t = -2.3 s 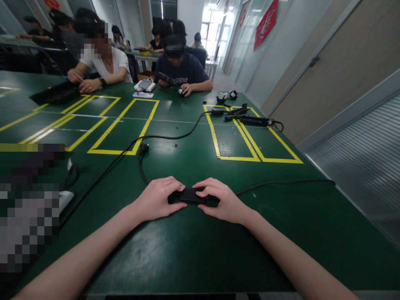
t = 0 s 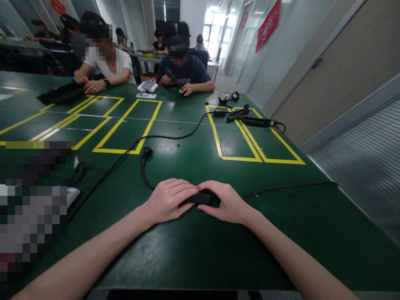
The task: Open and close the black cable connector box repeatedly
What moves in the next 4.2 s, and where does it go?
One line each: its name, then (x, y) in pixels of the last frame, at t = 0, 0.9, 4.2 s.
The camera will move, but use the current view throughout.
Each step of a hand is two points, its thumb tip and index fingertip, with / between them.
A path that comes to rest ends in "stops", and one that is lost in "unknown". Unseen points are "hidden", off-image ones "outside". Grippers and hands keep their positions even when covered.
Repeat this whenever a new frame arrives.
black connector box lid: (200, 197) (213, 181) hidden
black connector box base: (200, 203) (211, 188) hidden
black power cord with inline circuit board: (214, 199) (199, 178) hidden
left hand: (195, 201)/(200, 193) (189, 195)/(197, 187) (190, 198)/(191, 200)
right hand: (199, 206)/(197, 194) (219, 188)/(216, 183) unknown

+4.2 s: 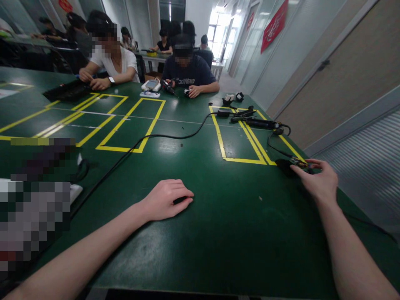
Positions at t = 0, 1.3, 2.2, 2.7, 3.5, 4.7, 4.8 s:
black connector box lid: hidden (277, 160) (236, 170) (194, 181) (192, 177) stops
black connector box base: hidden (268, 164) (187, 213) (194, 220) (191, 210) stops
black power cord with inline circuit board: hidden (277, 164) (191, 206) (193, 199) (193, 197) (195, 191) (194, 189)
left hand: (192, 199)/(194, 200) (192, 200)/(194, 200) (196, 224)/(195, 197) (195, 226)/(200, 186) (190, 204)/(193, 194) (175, 193)/(176, 192) (176, 190)/(175, 191)

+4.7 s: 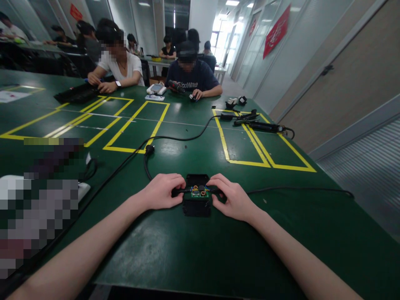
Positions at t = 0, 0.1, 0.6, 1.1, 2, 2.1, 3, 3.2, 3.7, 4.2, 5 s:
black connector box lid: (197, 179) (197, 179) (197, 179) (197, 179) (197, 179) (197, 179) (198, 178) (199, 182) (201, 184) (200, 185) (196, 200)
black connector box base: (197, 208) (197, 208) (197, 208) (197, 208) (199, 201) (199, 201) (199, 200) (199, 200) (199, 200) (199, 200) (196, 202)
black power cord with inline circuit board: (199, 193) (199, 190) (200, 185) (197, 206) (198, 197) (198, 198) (199, 197) (199, 197) (199, 197) (199, 197) (214, 202)
left hand: (180, 194)/(180, 193) (180, 190)/(180, 192) (185, 182)/(181, 187) (187, 189)/(170, 202) (187, 186)/(176, 196) (187, 187)/(176, 196) (189, 187)/(190, 183) (190, 191)/(191, 187) (191, 192)/(192, 189) (191, 192)/(191, 191) (195, 207)/(198, 194)
right hand: (213, 195)/(206, 188) (213, 191)/(210, 189) (212, 186)/(210, 186) (210, 198)/(209, 203) (210, 186)/(218, 198) (209, 186)/(218, 198) (208, 185)/(201, 182) (208, 187)/(201, 186) (210, 187)/(202, 177) (210, 187)/(201, 179) (204, 207)/(204, 204)

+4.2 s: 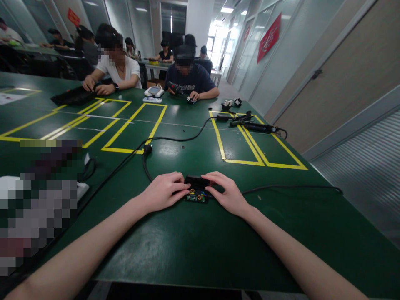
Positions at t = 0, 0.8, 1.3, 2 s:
black connector box lid: (197, 182) (193, 195) (194, 191) (196, 192)
black power cord with inline circuit board: (196, 197) (211, 200) (209, 196) (212, 198)
left hand: (188, 190)/(189, 190) (192, 206)/(195, 192) (189, 197)/(194, 188) (194, 198)/(198, 184)
right hand: (207, 186)/(198, 178) (201, 204)/(201, 201) (197, 196)/(196, 191) (197, 199)/(195, 191)

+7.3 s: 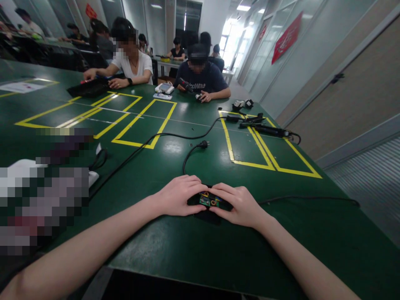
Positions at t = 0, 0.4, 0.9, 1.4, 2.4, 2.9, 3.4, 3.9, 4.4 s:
black connector box lid: (208, 188) (210, 186) (203, 175) stops
black connector box base: (208, 217) (206, 212) (206, 212) (205, 215) (202, 206) stops
black power cord with inline circuit board: (209, 200) (209, 198) (208, 197) (206, 194) (200, 192) stops
left hand: (206, 208)/(209, 193) (205, 210)/(209, 189) (203, 205)/(206, 189) (200, 215)/(208, 184) (198, 199)/(202, 181) (197, 197)/(201, 184) (198, 193)/(201, 184) (194, 185)/(198, 183) (195, 185)/(198, 183)
right hand: (210, 207)/(204, 193) (218, 200)/(210, 190) (217, 199)/(215, 198) (216, 198)/(212, 199) (210, 196)/(205, 191) (207, 198)/(203, 185) (209, 193)/(203, 183) (210, 195)/(203, 183) (211, 197)/(205, 184)

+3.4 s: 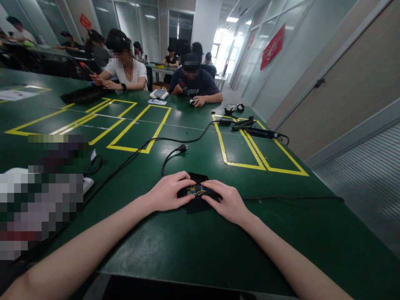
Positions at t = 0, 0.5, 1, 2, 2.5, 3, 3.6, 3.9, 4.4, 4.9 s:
black connector box base: (198, 207) (198, 207) (198, 207) (198, 207) (198, 207) (197, 207) (197, 202) (199, 202) (198, 202) (197, 197)
black power cord with inline circuit board: (196, 191) (197, 192) (198, 192) (198, 190) (196, 203) (196, 202) (197, 198) (199, 198) (198, 198) (196, 194)
left hand: (193, 195)/(196, 187) (190, 188)/(194, 186) (191, 188)/(193, 186) (186, 176)/(172, 190) (188, 185)/(169, 196) (188, 185)/(174, 195) (188, 184)/(176, 194) (189, 186)/(178, 196) (189, 185)/(178, 195) (187, 181)/(179, 190)
right hand: (204, 195)/(198, 185) (205, 197)/(198, 185) (206, 199)/(201, 187) (215, 185)/(218, 195) (209, 197)/(219, 207) (208, 195)/(222, 206) (210, 190)/(220, 202) (211, 192)/(212, 201) (208, 193)/(211, 201) (207, 189)/(210, 198)

